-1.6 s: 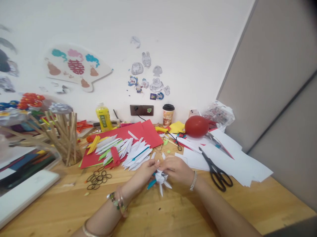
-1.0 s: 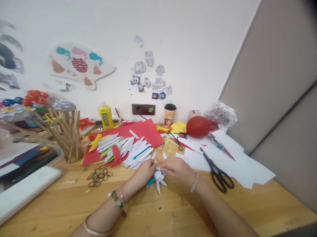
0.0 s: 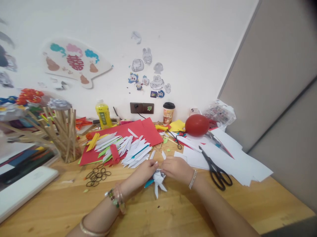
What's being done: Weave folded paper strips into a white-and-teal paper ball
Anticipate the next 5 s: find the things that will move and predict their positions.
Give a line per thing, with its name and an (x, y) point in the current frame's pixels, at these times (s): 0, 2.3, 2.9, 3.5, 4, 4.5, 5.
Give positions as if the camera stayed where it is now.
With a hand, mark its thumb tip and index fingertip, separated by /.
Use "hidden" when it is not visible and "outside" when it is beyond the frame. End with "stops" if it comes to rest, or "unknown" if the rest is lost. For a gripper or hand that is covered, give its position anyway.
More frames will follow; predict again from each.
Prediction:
white-and-teal woven paper ball: (158, 178) (157, 171) (155, 168) (155, 167) (156, 160) (160, 161) (162, 168)
left hand: (160, 165)/(158, 171) (157, 157)/(156, 163) (155, 154)/(154, 161) (155, 154)/(154, 161) (151, 151)/(153, 154) (157, 156)/(159, 155) (162, 159)/(165, 160)
right hand: (160, 170)/(162, 171) (158, 165)/(155, 168) (160, 165)/(157, 168) (157, 169)/(153, 162) (169, 151)/(163, 148) (163, 158)/(161, 157) (163, 158)/(161, 158)

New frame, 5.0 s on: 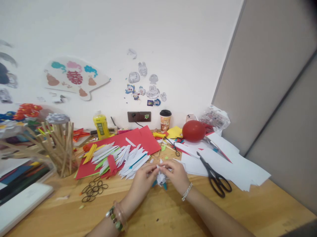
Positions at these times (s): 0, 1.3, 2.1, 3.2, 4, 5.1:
white-and-teal woven paper ball: (160, 177) (160, 174) (159, 170) (161, 185) (158, 182) (156, 182)
left hand: (160, 168)/(163, 169) (158, 166)/(157, 167) (156, 174)/(159, 173) (162, 179)/(157, 180) (158, 169)/(155, 176) (155, 167)/(154, 174)
right hand: (161, 167)/(159, 167) (163, 165)/(160, 164) (163, 171)/(160, 171) (160, 180)/(161, 176) (159, 175)/(157, 178) (159, 176)/(156, 175)

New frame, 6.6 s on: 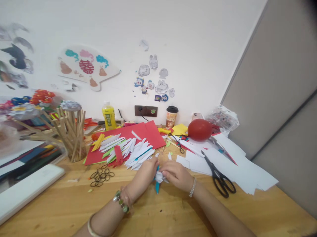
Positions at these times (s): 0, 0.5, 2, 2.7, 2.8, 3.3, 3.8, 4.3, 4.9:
white-and-teal woven paper ball: (159, 176) (158, 176) (154, 167) (157, 167) (158, 167) (165, 164) (165, 162) (166, 163) (164, 168)
left hand: (159, 162)/(159, 168) (162, 162)/(161, 163) (152, 155)/(153, 161) (153, 156)/(155, 161) (154, 156)/(156, 159) (161, 160)/(161, 156) (159, 160)/(159, 154) (158, 161)/(158, 159) (163, 164)/(166, 159)
right hand: (162, 173)/(158, 175) (161, 172)/(157, 175) (162, 169)/(156, 162) (158, 172)/(161, 154) (160, 171)/(162, 153) (169, 159)/(166, 154) (171, 158)/(168, 153) (170, 159)/(168, 153) (166, 163)/(163, 157)

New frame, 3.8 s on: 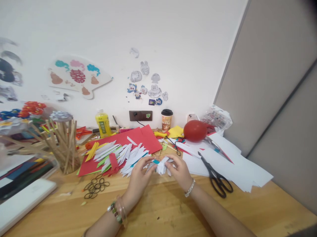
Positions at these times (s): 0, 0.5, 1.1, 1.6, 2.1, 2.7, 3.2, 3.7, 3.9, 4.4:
white-and-teal woven paper ball: (161, 167) (162, 167) (160, 172) (160, 170) (159, 175) (159, 179) (159, 178) (159, 182) (159, 184) (158, 180)
left hand: (155, 165)/(155, 159) (154, 166)/(153, 164) (159, 169)/(162, 164) (158, 171)/(160, 167) (158, 168)/(160, 169) (159, 171)/(160, 171) (159, 171)/(159, 171) (160, 174)/(157, 175) (159, 177)/(155, 176) (158, 171)/(157, 170)
right hand: (167, 162)/(164, 157) (166, 163)/(164, 157) (162, 167)/(159, 162) (163, 166)/(159, 163) (161, 167)/(161, 166) (161, 170)/(161, 168) (161, 171)/(162, 169) (159, 175)/(163, 171) (157, 176)/(163, 173) (159, 173)/(161, 175)

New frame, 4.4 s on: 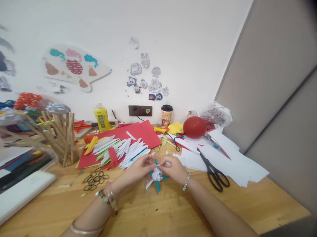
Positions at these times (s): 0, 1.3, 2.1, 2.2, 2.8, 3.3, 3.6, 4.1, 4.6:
white-and-teal woven paper ball: (157, 174) (151, 167) (150, 167) (150, 167) (149, 167) (150, 168) (155, 167) (159, 167) (160, 161)
left hand: (157, 165)/(156, 165) (148, 157)/(150, 158) (147, 157)/(149, 158) (148, 157)/(149, 159) (149, 155)/(148, 159) (154, 157)/(153, 161) (154, 155)/(153, 159) (158, 162)/(161, 158) (157, 164)/(159, 160)
right hand: (158, 168)/(160, 169) (154, 172)/(149, 164) (151, 174)/(147, 163) (151, 174)/(147, 164) (151, 175)/(149, 159) (155, 169)/(152, 158) (160, 161)/(160, 156) (160, 162)/(160, 160) (163, 160)/(160, 160)

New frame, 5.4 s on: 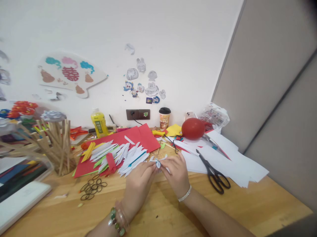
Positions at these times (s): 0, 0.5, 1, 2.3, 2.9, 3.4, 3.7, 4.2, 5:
white-and-teal woven paper ball: (158, 165) (157, 165) (159, 172) (159, 179) (157, 186) (158, 184) (157, 181) (154, 180) (152, 179)
left hand: (154, 171)/(158, 169) (153, 171)/(156, 169) (155, 167)/(157, 170) (159, 171)/(158, 172) (159, 176)/(156, 176) (156, 177)/(156, 175) (159, 170)/(156, 176) (157, 167)/(153, 175) (153, 164)/(152, 171)
right hand: (162, 165)/(159, 165) (161, 166)/(157, 163) (160, 164)/(160, 165) (159, 172)/(163, 170) (157, 177)/(160, 174) (159, 176)/(160, 176) (159, 172)/(158, 171) (157, 174)/(155, 177) (156, 175)/(150, 176)

